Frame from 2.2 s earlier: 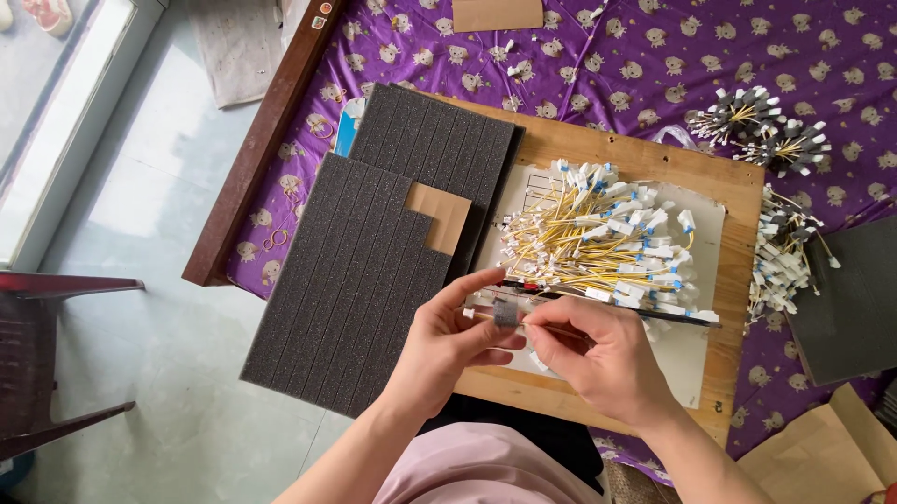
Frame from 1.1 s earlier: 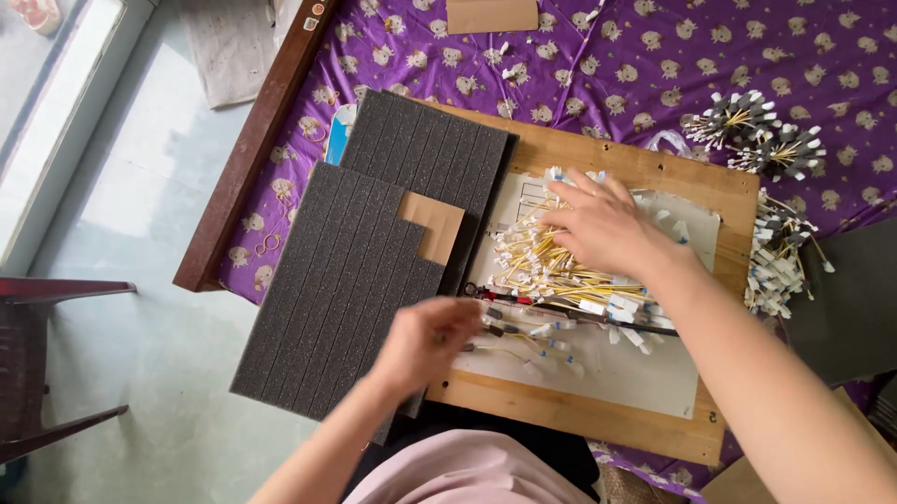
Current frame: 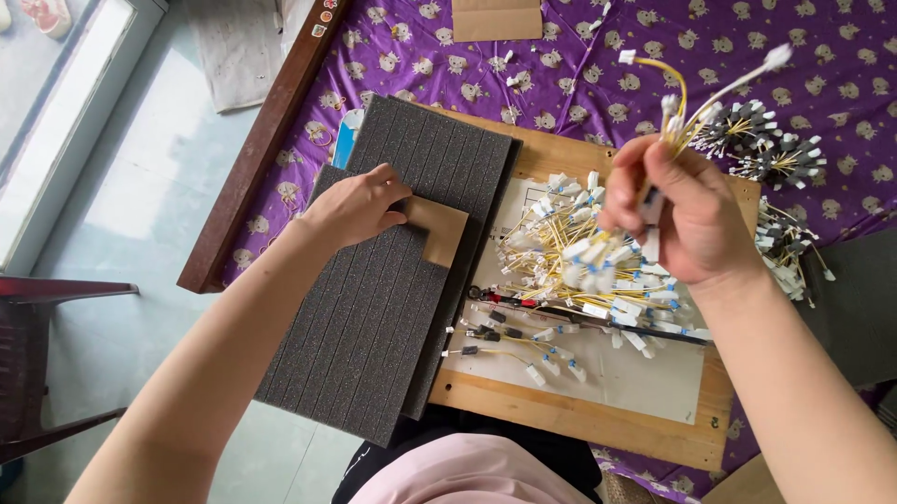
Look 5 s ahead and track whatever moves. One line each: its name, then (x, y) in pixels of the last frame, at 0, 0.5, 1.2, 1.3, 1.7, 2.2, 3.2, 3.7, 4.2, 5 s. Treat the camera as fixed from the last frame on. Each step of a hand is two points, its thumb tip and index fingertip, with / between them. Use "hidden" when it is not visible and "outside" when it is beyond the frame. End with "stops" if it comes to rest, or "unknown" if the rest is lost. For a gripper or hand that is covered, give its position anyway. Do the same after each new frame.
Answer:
bunch of yellow wires with white connectors: (648, 189) (618, 275) (573, 303) (572, 299) (569, 301) (578, 308) (576, 306) (578, 308) (593, 309) (578, 324)
small dark foam strip: hidden (400, 202) (462, 226) (455, 238) (446, 254) (487, 313) (512, 307) (512, 302) (525, 314) (507, 327)
yellow wire with white connectors: hidden hidden hidden hidden (503, 289) (519, 295) (530, 299) (529, 298) (545, 317) (523, 330)
left hand: (402, 220)/(409, 194) (406, 219)/(400, 192) (481, 267)/(450, 241) (474, 276)/(445, 253) (473, 287)/(440, 270) (489, 332)/(463, 319) (512, 315)/(508, 323) (512, 302)/(510, 327) (505, 292)/(539, 297) (512, 335)/(516, 297)
right hand: (650, 156)/(624, 174) (607, 245)/(585, 259) (541, 286)/(534, 286) (537, 290)/(543, 286) (522, 296)/(535, 294) (535, 304)/(532, 297) (533, 306)/(529, 295) (531, 303)/(534, 292) (539, 310)/(545, 303) (528, 327)/(531, 341)

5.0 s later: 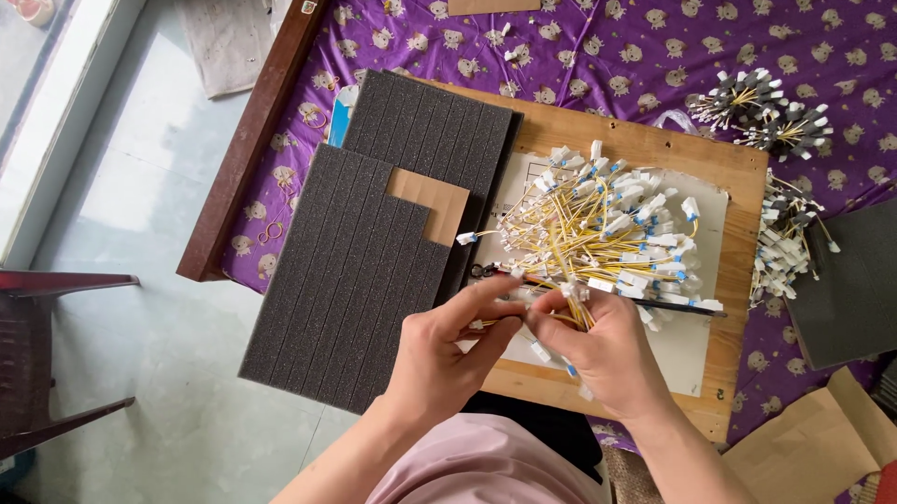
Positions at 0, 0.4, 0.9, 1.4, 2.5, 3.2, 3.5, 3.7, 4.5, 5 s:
bunch of yellow wires with white connectors: (580, 311) (609, 312) (562, 315) (564, 297) (581, 298) (582, 299) (580, 295) (581, 289) (596, 303) (586, 316)
yellow wire with white connectors: (524, 319) (521, 325) (507, 334) (507, 334) (507, 334) hidden hidden hidden hidden hidden
small dark foam strip: hidden hidden hidden hidden (474, 303) (510, 293) (510, 290) (509, 288) (509, 291) (504, 304)
yellow wire with white connectors: hidden hidden (517, 296) (509, 282) (523, 286) (534, 289) (533, 287) (530, 283) (531, 292) (528, 307)
left hand: (513, 324)/(516, 286) (499, 327)/(499, 319) (491, 287)/(495, 281) (472, 261)/(470, 260) (469, 313)/(462, 290) (508, 295)/(506, 300) (509, 285)/(498, 298) (504, 302)/(525, 320) (517, 306)/(510, 262) (465, 265)/(504, 261)
right hand: (529, 315)/(532, 330) (589, 282)/(574, 297) (519, 305)/(508, 307) (527, 292)/(530, 275) (553, 304)/(558, 305) (560, 303)/(566, 308) (542, 291)/(543, 279) (538, 284)/(541, 276) (538, 301)/(541, 295) (543, 313)/(539, 312)

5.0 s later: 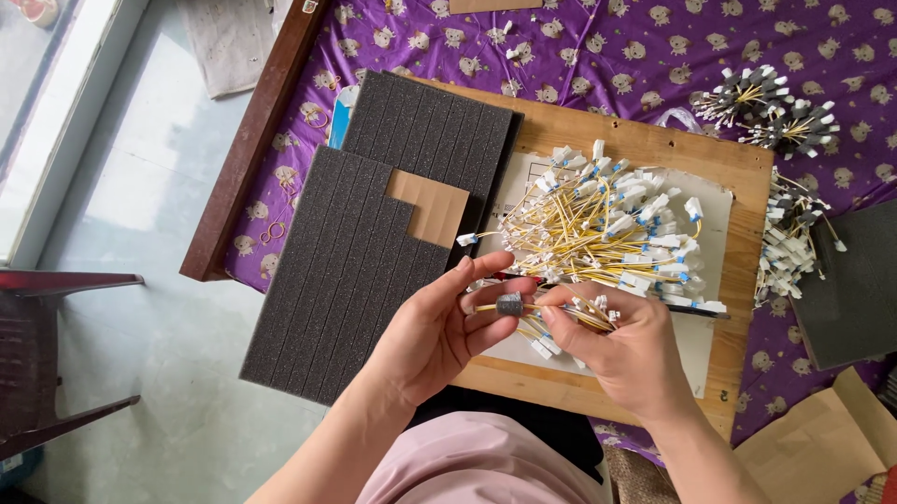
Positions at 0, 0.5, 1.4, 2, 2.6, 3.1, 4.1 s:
bunch of yellow wires with white connectors: (591, 316) (590, 315) (615, 335) (548, 307) (555, 283) stops
small dark foam strip: (509, 304) (512, 322) hidden hidden hidden hidden hidden
yellow wire with white connectors: (533, 307) (535, 319) (506, 345) (508, 339) (509, 333) (509, 333) hidden
small dark foam strip: hidden hidden hidden hidden hidden (404, 221) (508, 290)
yellow wire with white connectors: hidden hidden hidden hidden (497, 276) (508, 282) (526, 286)
left hand: (469, 265)/(509, 261) (519, 344)/(523, 262) (484, 329)/(487, 323) (511, 301)/(513, 292) (470, 274)/(469, 275) (393, 240)/(399, 223) (503, 301)/(498, 302)
right hand: (548, 313)/(544, 312) (544, 316)/(540, 310) (591, 310)/(571, 300) (502, 315)/(512, 320) (511, 287)/(516, 282) (521, 291)/(527, 281) (522, 292)/(527, 282)

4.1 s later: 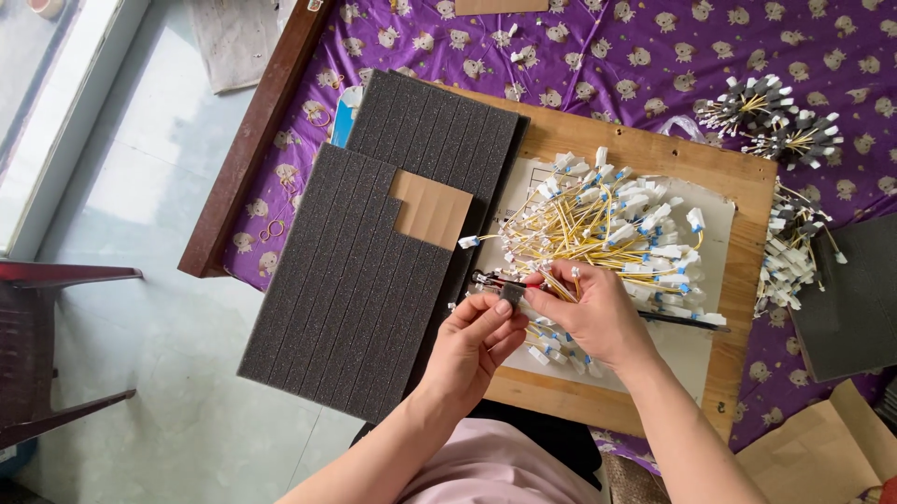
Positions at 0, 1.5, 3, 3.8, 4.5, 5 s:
bunch of yellow wires with white connectors: (563, 290) (586, 313) (575, 306) (554, 297) (562, 296) (560, 293)
small dark foam strip: (512, 294) (517, 300) (475, 307) hidden hidden hidden
yellow wire with white connectors: (530, 291) (537, 309) (508, 321) hidden hidden hidden
small dark foam strip: hidden hidden hidden hidden (375, 223) (505, 304)
left hand: (506, 305)/(501, 306) (486, 286)/(514, 268) (488, 307)/(482, 286) (477, 277)/(476, 278) (383, 230)/(361, 217) (500, 316)/(496, 311)
right hand: (526, 297)/(530, 287) (537, 324)/(542, 317) (544, 304)/(521, 302) (522, 311)/(526, 292) (529, 304)/(521, 288) (528, 295)/(519, 282)

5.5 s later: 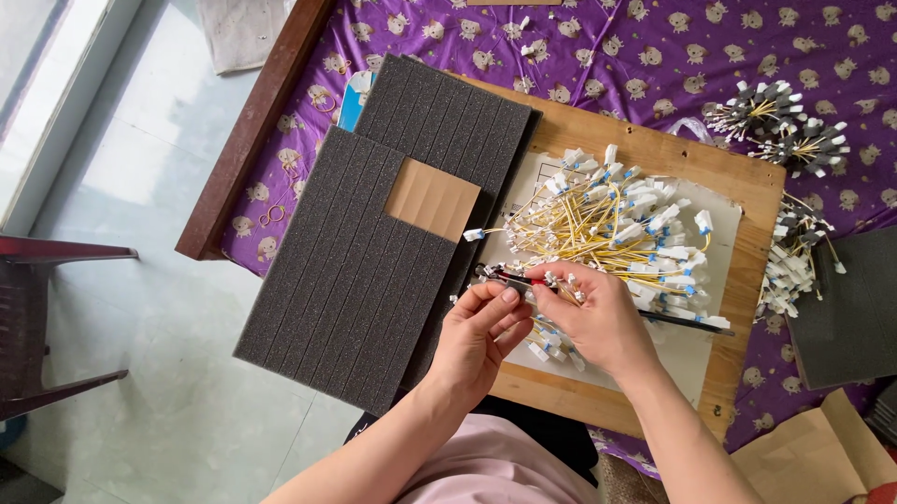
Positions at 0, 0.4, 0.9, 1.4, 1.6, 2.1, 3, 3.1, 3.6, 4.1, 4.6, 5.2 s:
bunch of yellow wires with white connectors: (569, 291) (584, 291) (600, 330) (596, 322) (594, 323) (630, 370) (558, 286) (564, 293) (563, 294) (564, 295) stops
small dark foam strip: (517, 288) (521, 283) (524, 312) (530, 317) (526, 327) (463, 300) hidden hidden hidden hidden hidden hidden
yellow wire with white connectors: (533, 284) (538, 285) (542, 318) (548, 321) (544, 328) (520, 316) hidden hidden hidden hidden hidden hidden
small dark foam strip: hidden hidden hidden hidden hidden hidden hidden hidden (397, 171) (388, 174) (458, 281) (517, 291)
yellow wire with white connectors: hidden hidden hidden hidden hidden hidden (509, 276) (518, 281) (517, 285) (518, 285) (521, 283) (534, 284)
left hand: (516, 292)/(508, 294) (509, 293)/(533, 328) (530, 331)/(519, 269) (516, 336)/(510, 254) (530, 352)/(517, 267) (486, 304)/(470, 291) (480, 263)/(479, 261) (410, 197)/(414, 190) (392, 179)/(405, 158) (386, 187)/(391, 163) (446, 291)/(431, 261) (512, 306)/(503, 303)
right hand: (536, 289)/(523, 274) (540, 284)/(540, 277) (543, 319)/(539, 310) (550, 319)/(552, 333) (547, 323)/(542, 331) (590, 362)/(603, 377) (520, 294)/(533, 281) (526, 293)/(537, 282) (528, 292)/(536, 283) (530, 298)/(538, 290) (541, 301)/(534, 290) (535, 292)/(533, 292)

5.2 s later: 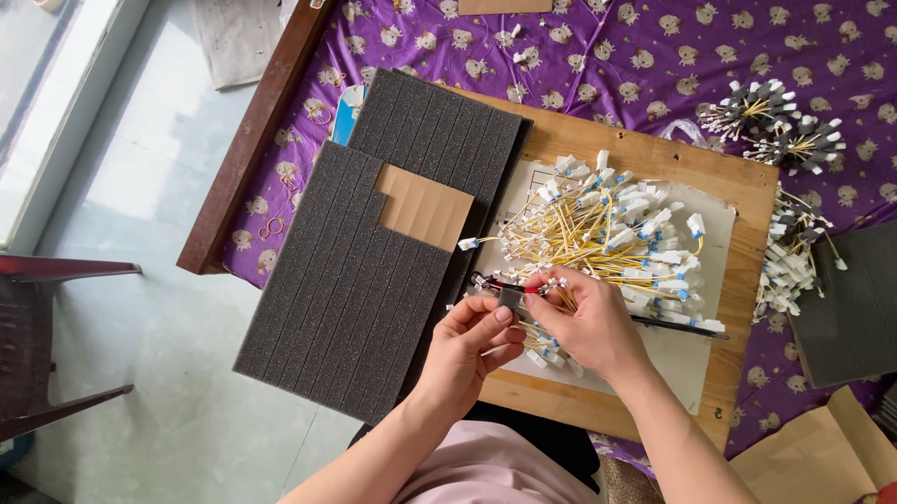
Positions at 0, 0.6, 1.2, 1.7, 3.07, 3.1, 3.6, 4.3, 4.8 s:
bunch of yellow wires with white connectors: (563, 297) (571, 296) (586, 331) (585, 328) (563, 295) (569, 296) (553, 298) (561, 303) (562, 299)
small dark foam strip: (512, 298) (516, 294) (513, 320) (515, 335) (477, 336) (477, 336) (477, 336) (477, 336) hidden
yellow wire with white connectors: (528, 291) (533, 296) (533, 327) (533, 337) (509, 342) (509, 342) (509, 342) (509, 342) hidden
small dark foam strip: hidden hidden hidden hidden hidden hidden (380, 202) (367, 219) (505, 305)
left hand: (507, 314)/(498, 310) (519, 303)/(522, 339) (517, 328)/(512, 282) (521, 365)/(504, 269) (474, 267)/(475, 274) (475, 266)/(476, 273) (376, 221)/(381, 203) (374, 232)/(361, 214) (498, 317)/(494, 314)
right hand: (529, 300)/(528, 299) (541, 289)/(544, 297) (535, 334)/(535, 330) (538, 335)/(541, 343) (515, 292)/(511, 284) (517, 292)/(514, 284) (519, 303)/(522, 290) (527, 302)/(524, 289) (526, 298)/(521, 291)

